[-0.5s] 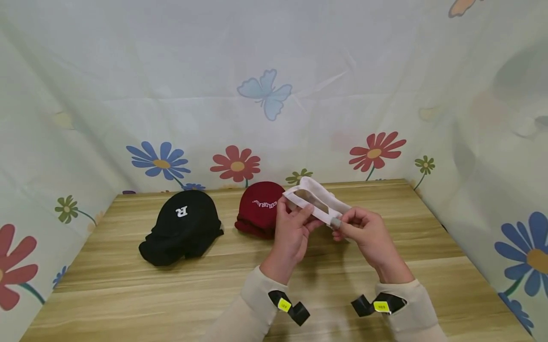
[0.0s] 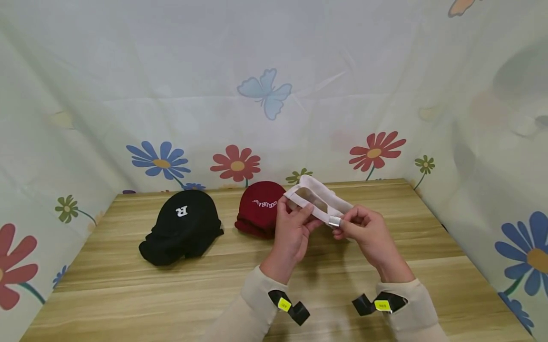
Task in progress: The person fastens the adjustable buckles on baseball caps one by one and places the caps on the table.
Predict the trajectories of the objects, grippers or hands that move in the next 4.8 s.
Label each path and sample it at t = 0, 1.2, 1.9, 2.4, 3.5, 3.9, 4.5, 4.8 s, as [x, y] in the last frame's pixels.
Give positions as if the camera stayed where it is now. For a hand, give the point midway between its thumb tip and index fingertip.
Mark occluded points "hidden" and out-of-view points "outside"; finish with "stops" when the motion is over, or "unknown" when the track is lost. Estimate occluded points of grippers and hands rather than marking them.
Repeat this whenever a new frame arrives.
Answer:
left hand: [298, 197] [302, 199] [303, 200] [303, 199] [304, 199] [306, 198] [308, 200] [310, 201]

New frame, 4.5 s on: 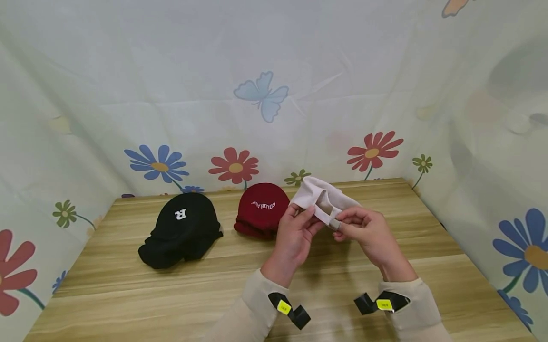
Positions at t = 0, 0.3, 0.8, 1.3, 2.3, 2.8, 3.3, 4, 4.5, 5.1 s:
white Colorado baseball cap: [325, 199] [326, 201] [324, 200] [323, 199] [323, 207] [326, 212] [332, 225] [348, 218] [357, 209] [352, 218]
left hand: [307, 201] [308, 202] [307, 201] [307, 202] [300, 203] [298, 203] [305, 210] [312, 214] [318, 213] [316, 221]
right hand: [330, 222] [331, 224] [334, 227] [329, 223] [331, 230] [349, 251] [352, 243] [365, 235] [376, 223] [373, 222]

